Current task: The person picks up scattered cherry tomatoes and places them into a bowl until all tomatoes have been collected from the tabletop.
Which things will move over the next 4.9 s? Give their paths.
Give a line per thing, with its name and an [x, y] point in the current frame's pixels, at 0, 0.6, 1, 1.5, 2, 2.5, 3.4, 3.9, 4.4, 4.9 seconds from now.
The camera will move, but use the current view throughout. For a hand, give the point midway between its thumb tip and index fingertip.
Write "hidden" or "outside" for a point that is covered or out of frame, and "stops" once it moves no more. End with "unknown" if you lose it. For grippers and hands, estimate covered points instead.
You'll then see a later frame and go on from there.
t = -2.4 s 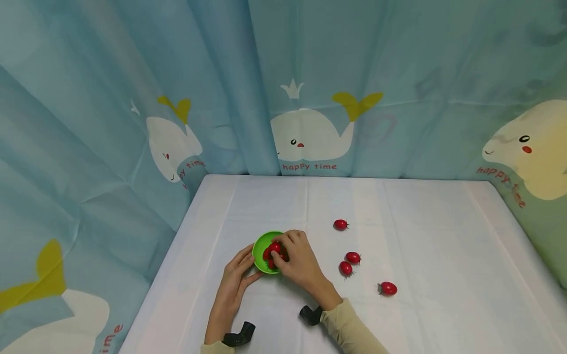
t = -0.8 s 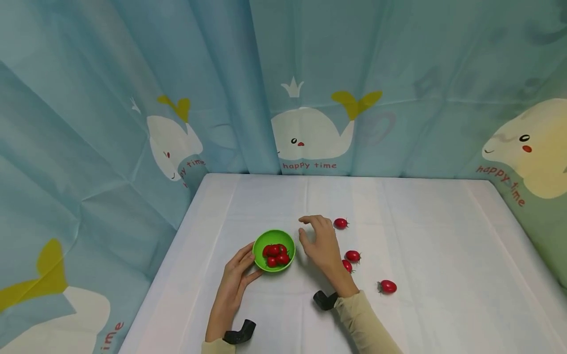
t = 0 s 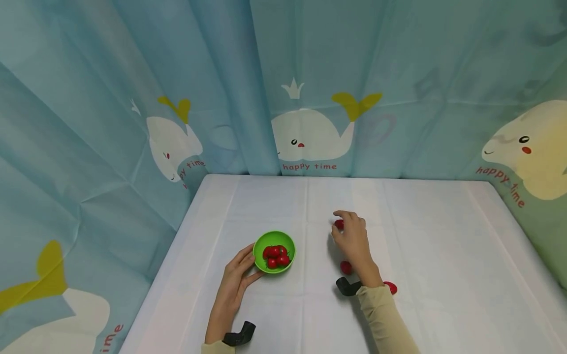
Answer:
red cherry tomato: [339, 225] [340, 225] [340, 225] [327, 225] [311, 232] [297, 240] [277, 254] [275, 255] [270, 253] [270, 253]
right hand: [335, 221] [342, 224] [342, 225] [326, 226] [310, 234] [296, 242] [274, 257] [274, 257] [277, 258] [295, 257]

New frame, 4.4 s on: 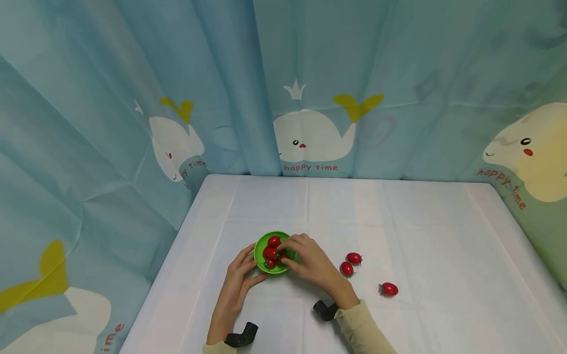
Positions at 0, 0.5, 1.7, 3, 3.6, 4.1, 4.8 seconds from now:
red cherry tomato: [346, 269] [346, 269] [347, 269] [333, 268] [306, 254] [291, 242] [278, 247]
right hand: [278, 258] [296, 257] [343, 271] [332, 272] [305, 255] [290, 242] [277, 248]

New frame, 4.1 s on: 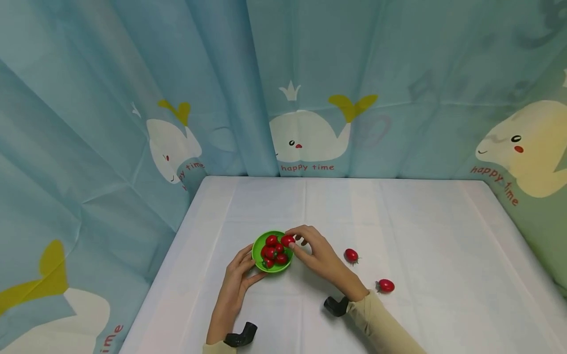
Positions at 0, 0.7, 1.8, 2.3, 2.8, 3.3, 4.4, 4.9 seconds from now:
red cherry tomato: [288, 241] [276, 246] [276, 250] stops
red cherry tomato: [351, 256] [351, 256] [351, 256] [351, 256] [351, 256] [351, 256] [350, 255] [341, 248]
right hand: [287, 241] [274, 247] [277, 250] [304, 247] [340, 246] [353, 254] [354, 257] [346, 251]

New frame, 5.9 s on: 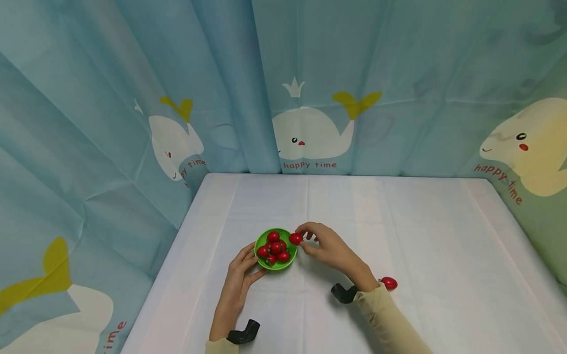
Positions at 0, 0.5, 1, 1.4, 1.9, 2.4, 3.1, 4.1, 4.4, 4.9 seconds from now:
red cherry tomato: [296, 239] [284, 247] stops
red cherry tomato: [389, 283] [389, 283] [389, 283] [389, 283] [389, 283] [389, 283] [389, 283] [379, 281] [365, 276] [343, 254]
right hand: [297, 241] [285, 248] [286, 250] [289, 252] [305, 261] [339, 274] [374, 283] [375, 284] [362, 277] [340, 257]

